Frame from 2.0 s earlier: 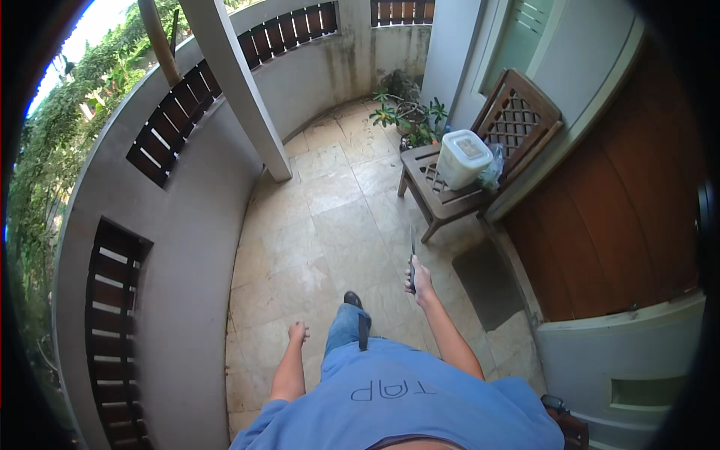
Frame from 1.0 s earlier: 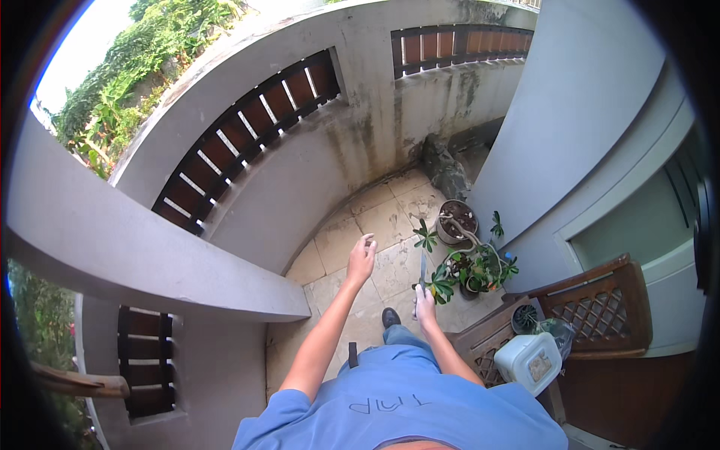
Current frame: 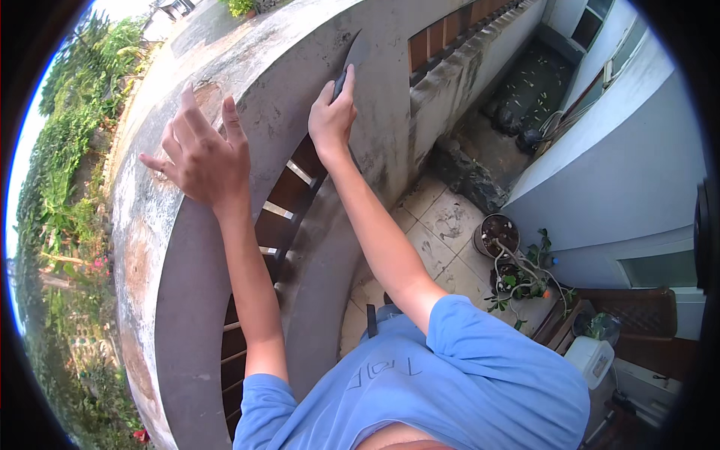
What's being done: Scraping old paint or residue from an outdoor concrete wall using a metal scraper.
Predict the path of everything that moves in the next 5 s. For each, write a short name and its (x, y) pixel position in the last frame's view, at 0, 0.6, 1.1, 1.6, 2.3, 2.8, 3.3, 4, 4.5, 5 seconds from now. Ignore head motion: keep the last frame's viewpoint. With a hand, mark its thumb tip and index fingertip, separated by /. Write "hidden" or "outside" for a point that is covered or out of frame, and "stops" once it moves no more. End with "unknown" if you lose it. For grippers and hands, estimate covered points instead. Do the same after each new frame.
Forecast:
metal scraper with black handle: (345, 70) (361, 64) (377, 69) (384, 76) (391, 66) (453, 85) (435, 30) (421, 45) (414, 69) (394, 72)
left hand: (231, 95)/(190, 85) (219, 108)/(180, 99) (214, 113)/(180, 102) (212, 112)/(177, 101) (204, 113)/(171, 106) (202, 118)/(179, 111) (185, 103)/(163, 108) (188, 100)/(164, 117) (202, 80)/(179, 92) (205, 55)/(174, 76)
right hand: (332, 84)/(356, 68) (346, 84)/(361, 74) (368, 82)/(379, 74) (375, 85)/(384, 78) (384, 74)/(396, 66) (464, 96)/(466, 79) (450, 32)/(446, 25) (436, 46)/(433, 42) (430, 74)/(422, 76) (400, 79)/(392, 82)

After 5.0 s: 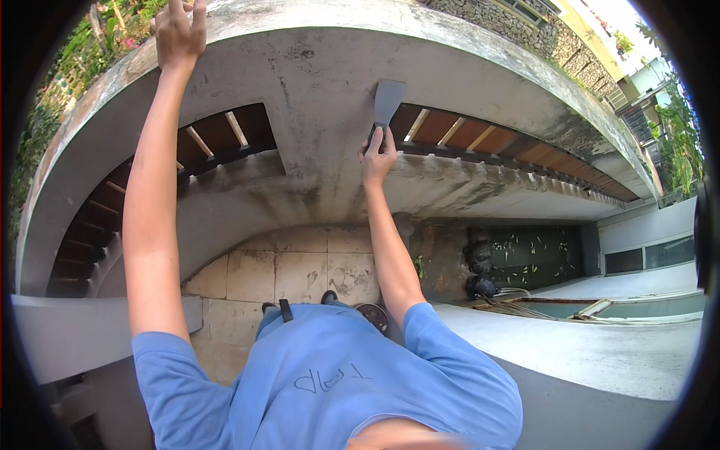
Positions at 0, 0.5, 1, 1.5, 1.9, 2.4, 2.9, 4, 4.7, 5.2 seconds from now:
metal scraper with black handle: (381, 119) (376, 130) (376, 109) (375, 134) (387, 117) (387, 132) (365, 141) (329, 76) (307, 96) (340, 68)
left hand: outside outside (155, 15)/(143, 11) (166, 8)/(153, 2) (148, 21)/(133, 20) (144, 25)/(129, 29) (152, 16)/(141, 15) (185, 26)/(168, 9) (190, 29)/(178, 5) (199, 25)/(182, 8)
right hand: (378, 129)/(372, 126) (375, 136)/(366, 135) (378, 115)/(367, 115) (376, 142)/(366, 143) (388, 127)/(376, 132) (388, 138)/(378, 137) (367, 143)/(357, 146) (331, 85)/(317, 83) (287, 106)/(314, 108) (322, 71)/(359, 68)

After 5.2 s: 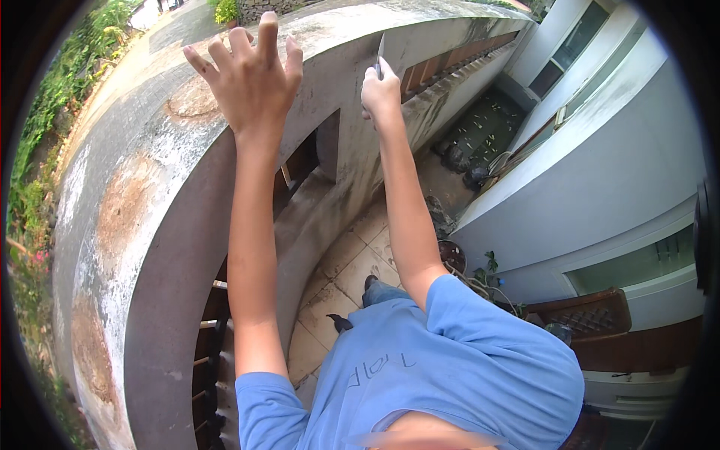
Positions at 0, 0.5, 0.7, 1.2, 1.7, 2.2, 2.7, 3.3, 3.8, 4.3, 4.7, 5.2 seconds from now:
metal scraper with black handle: (379, 62) (420, 46) (399, 54) (412, 52) (388, 85) (389, 82) (392, 72) (395, 71) (392, 87) (388, 223) (373, 204) (345, 169)
left hand: (286, 42)/(270, 22) (295, 42)/(279, 20) (291, 43)/(276, 22) (293, 43)/(273, 23) (282, 45)/(262, 28) (273, 47)/(247, 30) (275, 45)/(250, 32) (280, 40)/(251, 21) (226, 51)/(200, 40) unknown
right hand: (375, 67)/(385, 58) (405, 54)/(411, 48) (399, 59)/(403, 51) (404, 64)/(411, 56) (386, 88)/(393, 83) (382, 89)/(391, 83) (387, 78)/(393, 71) (388, 76)/(395, 67) (389, 98)/(395, 82) (387, 223)/(385, 214) (376, 202)/(370, 195) (344, 177)/(343, 175)

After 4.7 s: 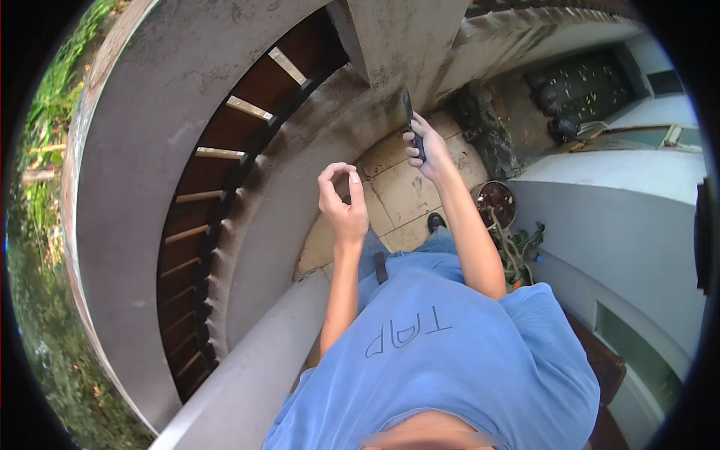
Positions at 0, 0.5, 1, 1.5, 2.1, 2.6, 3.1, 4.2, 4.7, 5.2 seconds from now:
metal scraper with black handle: (413, 126) (381, 76) (427, 53) (418, 65) (416, 66) (424, 79) (446, 84) (435, 13) outside (399, 40)
left hand: (349, 174)/(342, 169) (375, 69)/(379, 54) (418, 56)/(423, 41) (410, 50)/(415, 32) (412, 53)/(416, 34) (411, 74)/(407, 59) (437, 76)/(443, 86) (451, 36)/(420, 18) (402, 3)/outside (395, 36)/(383, 26)
right hand: (415, 125)/(412, 113) (374, 86)/(379, 82) (409, 60)/(420, 59) (414, 64)/(423, 64) (417, 64)/(418, 60) (436, 86)/(431, 81) (465, 95)/(456, 80) (432, 13)/(425, 1) outside (390, 17)/(407, 31)

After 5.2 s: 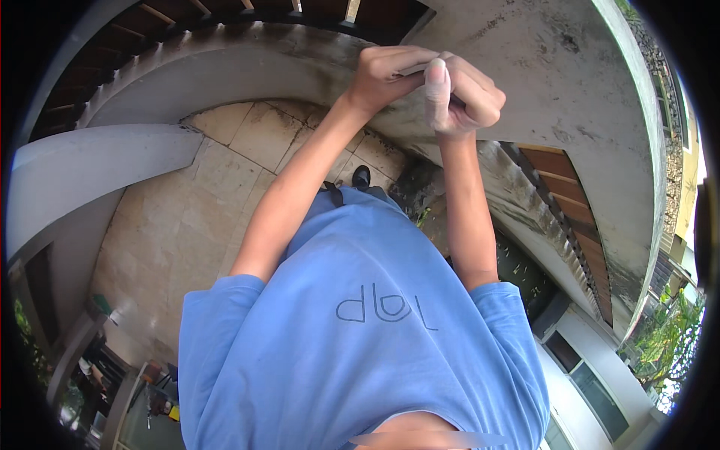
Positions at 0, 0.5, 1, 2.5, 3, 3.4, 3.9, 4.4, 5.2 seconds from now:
metal scraper with black handle: (423, 77) (409, 83) (401, 72) (426, 80) (406, 86) (420, 69) (400, 85) (402, 97) (423, 109)
left hand: (432, 74)/(437, 58) (422, 80)/(425, 67) (406, 72)/(404, 68) (415, 87)/(416, 98) (404, 88)/(406, 99) (407, 79)/(409, 82) (395, 87)/(397, 95) (396, 100)/(396, 108) (424, 112)/(417, 129)
right hand: (438, 56)/(435, 80) (426, 55)/(428, 81) (409, 53)/(411, 77) (417, 98)/(408, 89) (404, 100)/(397, 92) (405, 93)/(402, 84) (399, 98)/(390, 92) (398, 112)/(401, 107) (422, 122)/(413, 116)

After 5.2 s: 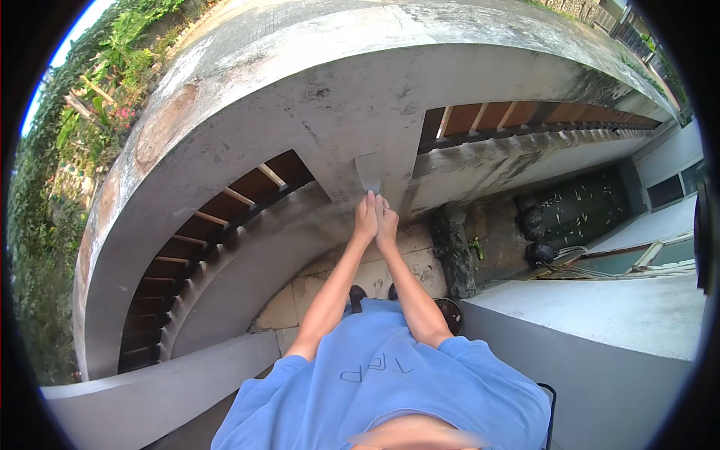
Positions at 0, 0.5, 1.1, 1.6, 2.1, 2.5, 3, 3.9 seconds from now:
metal scraper with black handle: (371, 187) (376, 161) (411, 153) (406, 151) (412, 147) (411, 143) (412, 143) (425, 136)
left hand: (371, 189)/(382, 201) (376, 162)/(388, 176) (406, 156)/(415, 168) (405, 155)/(416, 167) (413, 147)/(423, 164) (412, 146)/(420, 162) (405, 146)/(418, 160) (424, 143)/(432, 156)
right hand: (379, 195)/(374, 197) (383, 168)/(374, 173) (412, 158)/(401, 161) (412, 164)/(406, 165) (418, 155)/(410, 160) (418, 151)/(408, 155) (413, 151)/(404, 155) (431, 149)/(420, 156)

